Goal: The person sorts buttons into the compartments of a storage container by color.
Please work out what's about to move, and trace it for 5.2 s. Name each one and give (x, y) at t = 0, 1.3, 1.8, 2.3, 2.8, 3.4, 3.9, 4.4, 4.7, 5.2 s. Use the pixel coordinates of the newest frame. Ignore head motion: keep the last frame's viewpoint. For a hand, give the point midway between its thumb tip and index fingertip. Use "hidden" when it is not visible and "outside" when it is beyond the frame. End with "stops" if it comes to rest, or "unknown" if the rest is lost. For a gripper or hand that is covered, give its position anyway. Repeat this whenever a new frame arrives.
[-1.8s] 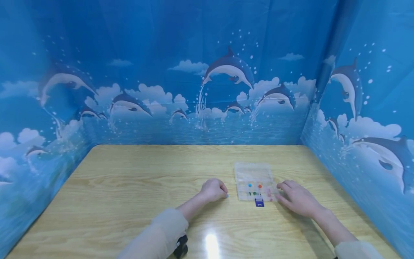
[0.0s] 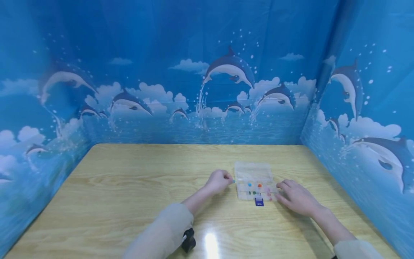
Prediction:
light blue button: (234, 181) (250, 179) (253, 181) (252, 181) (251, 183) stops
left hand: (232, 182) (248, 179) (251, 182) (252, 181) (251, 180) (238, 175) (232, 177) (224, 179) (220, 179) (218, 180)

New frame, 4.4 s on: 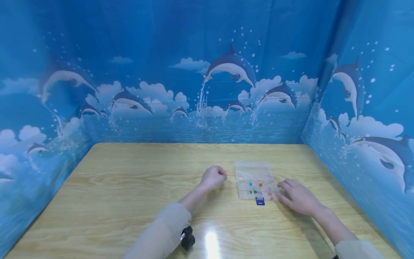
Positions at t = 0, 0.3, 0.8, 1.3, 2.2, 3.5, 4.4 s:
white button: (220, 181) (220, 181) (220, 181) (220, 180) (219, 181) (238, 182) (244, 189)
left hand: (225, 178) (221, 179) (219, 180) (219, 181) (218, 181) (237, 182) (244, 188)

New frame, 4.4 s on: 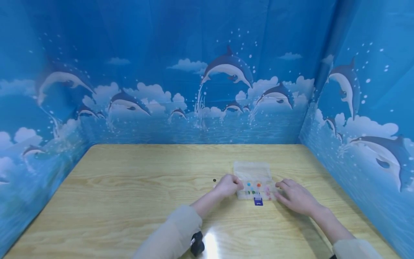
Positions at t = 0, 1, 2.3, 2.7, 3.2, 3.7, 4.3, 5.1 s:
white button: (215, 187) (215, 187) (215, 187) (215, 187) (215, 187) (216, 186) (225, 187) (237, 187)
left hand: (242, 188) (229, 183) (214, 186) (214, 187) (214, 188) (216, 185) (225, 185) (237, 187)

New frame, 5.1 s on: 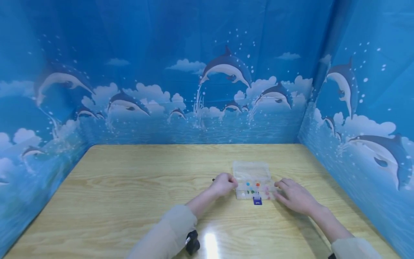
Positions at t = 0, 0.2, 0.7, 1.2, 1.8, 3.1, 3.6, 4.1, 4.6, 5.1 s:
black button: (213, 180) (213, 180) (213, 180) (213, 180) (213, 180) (214, 181) (216, 180) (215, 181) (215, 179) (231, 181)
left hand: (236, 186) (238, 187) (239, 187) (231, 182) (217, 177) (213, 180) (214, 181) (214, 181) (214, 179) (229, 181)

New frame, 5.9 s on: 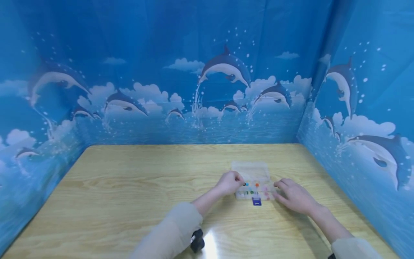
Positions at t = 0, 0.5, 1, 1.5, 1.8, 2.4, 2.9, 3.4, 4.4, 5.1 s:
black button: (244, 184) (251, 185) (256, 187) (260, 188) (258, 192) stops
left hand: (243, 184) (250, 185) (255, 187) (258, 188) (259, 188) (247, 181) (235, 175) (224, 177) (212, 185) (213, 192)

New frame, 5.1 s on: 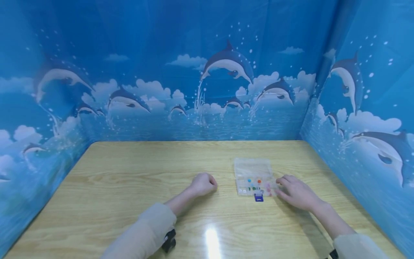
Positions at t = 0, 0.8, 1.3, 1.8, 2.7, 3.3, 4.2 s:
yellow button: (216, 189) (216, 189) (219, 189) (219, 189) (224, 183) (232, 176) (239, 178)
left hand: (215, 189) (215, 189) (219, 190) (218, 190) (223, 182) (231, 177) (238, 177)

